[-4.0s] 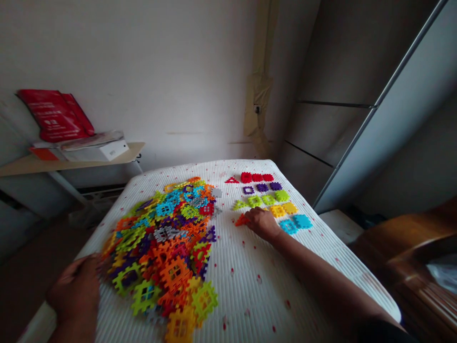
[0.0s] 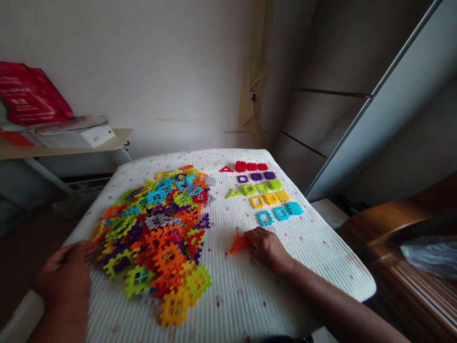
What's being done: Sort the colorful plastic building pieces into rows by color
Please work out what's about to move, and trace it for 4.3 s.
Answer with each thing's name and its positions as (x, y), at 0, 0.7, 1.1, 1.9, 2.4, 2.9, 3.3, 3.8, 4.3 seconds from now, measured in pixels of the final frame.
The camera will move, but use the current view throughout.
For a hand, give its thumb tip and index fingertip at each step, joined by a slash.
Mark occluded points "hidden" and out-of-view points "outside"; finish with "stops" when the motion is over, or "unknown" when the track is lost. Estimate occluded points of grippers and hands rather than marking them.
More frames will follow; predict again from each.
red triangle piece: (196, 239) (196, 239) (196, 239) (196, 239) (196, 239) (196, 239) (190, 238) (196, 237) (211, 202)
right hand: (251, 243)/(244, 242) (247, 244)/(244, 248) (247, 244)/(243, 247) (249, 244)/(244, 246) (247, 248)/(241, 245) (232, 233)/(225, 235) (194, 247)/(189, 243) (203, 243)/(197, 239) (216, 204)/(212, 198)

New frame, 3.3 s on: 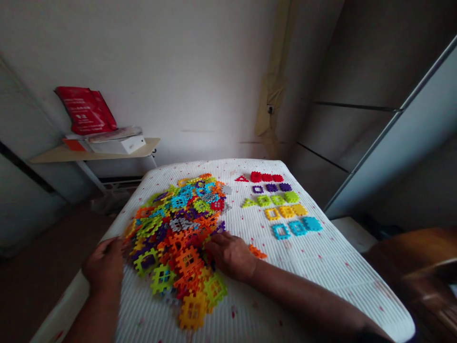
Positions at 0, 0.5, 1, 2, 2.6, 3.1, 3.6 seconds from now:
red triangle piece: (208, 244) (213, 244) (228, 210) (240, 179) stops
red square window piece: (218, 204) (218, 204) (218, 204) (218, 204) (218, 204) (215, 205) (225, 198)
right hand: (212, 254)/(207, 249) (220, 251)/(214, 246) (233, 213)/(229, 206) (242, 177)/(242, 177) (231, 183)/(229, 179) (221, 209)/(219, 203) (231, 192)/(229, 196)

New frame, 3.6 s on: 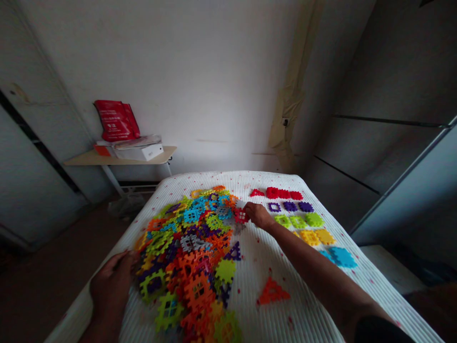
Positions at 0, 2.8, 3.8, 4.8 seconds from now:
red square window piece: (241, 215) (284, 193) stops
left hand: (136, 252)/(132, 251) (136, 250)/(134, 253) (154, 251)/(161, 245) (172, 245)/(179, 244)
right hand: (247, 209)/(245, 213) (283, 197)/(284, 189) (270, 274)/(261, 271) (265, 294)/(257, 293)

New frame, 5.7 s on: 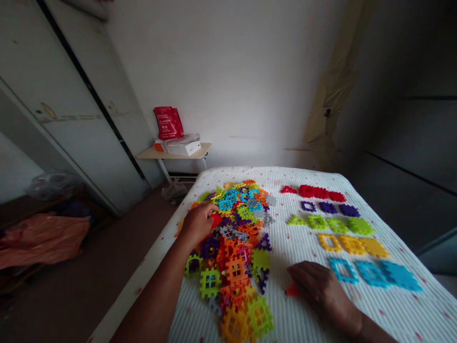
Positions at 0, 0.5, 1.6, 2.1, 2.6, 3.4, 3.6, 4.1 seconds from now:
red solid square piece: (216, 220) (242, 231) (285, 255) (342, 190) (337, 194) stops
left hand: (210, 218)/(218, 211) (241, 230)/(242, 231) (272, 261)/(285, 262) unknown
right hand: (296, 278)/(288, 276) (296, 265)/(290, 265) (294, 268)/(280, 238) (347, 196)/(342, 183) (335, 197)/(334, 190) (298, 261)/(285, 254) (297, 287)/(284, 283) (293, 281)/(293, 287)

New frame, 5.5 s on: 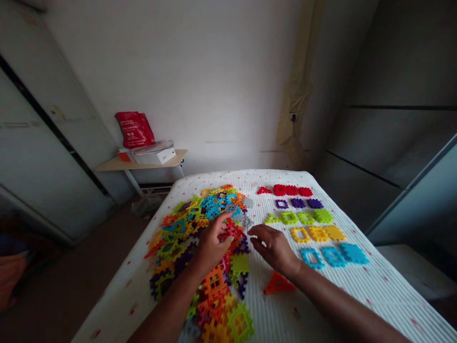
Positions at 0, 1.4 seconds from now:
red triangle piece: (232, 227) (262, 181)
left hand: (230, 235)/(232, 216) (162, 243)/(162, 242)
right hand: (255, 237)/(248, 236) (269, 180)/(266, 177)

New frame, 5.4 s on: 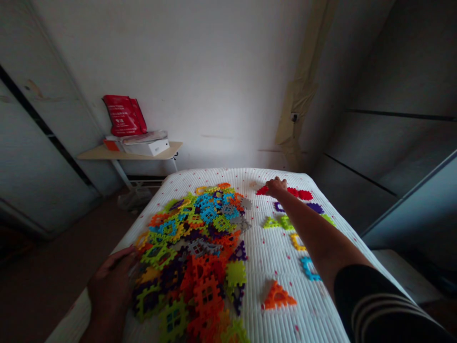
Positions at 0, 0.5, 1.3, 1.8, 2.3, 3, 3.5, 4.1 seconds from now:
red square window piece: (215, 269) (215, 269) (215, 269) (215, 269) (217, 264) (219, 257) (245, 263) (250, 270)
left hand: (137, 252)/(133, 249) (138, 252)/(133, 248) (161, 253)/(165, 248) (215, 272)/(215, 270) (215, 265)/(216, 270) (217, 248)/(217, 251) (234, 261)/(237, 247) (236, 273)/(247, 261)
right hand: (266, 192)/(267, 188) (265, 194)/(267, 189) (260, 201)/(255, 194) (273, 281)/(262, 268) (271, 295)/(260, 280) (270, 282)/(261, 274) (262, 259)/(252, 268) (263, 275)/(259, 266)

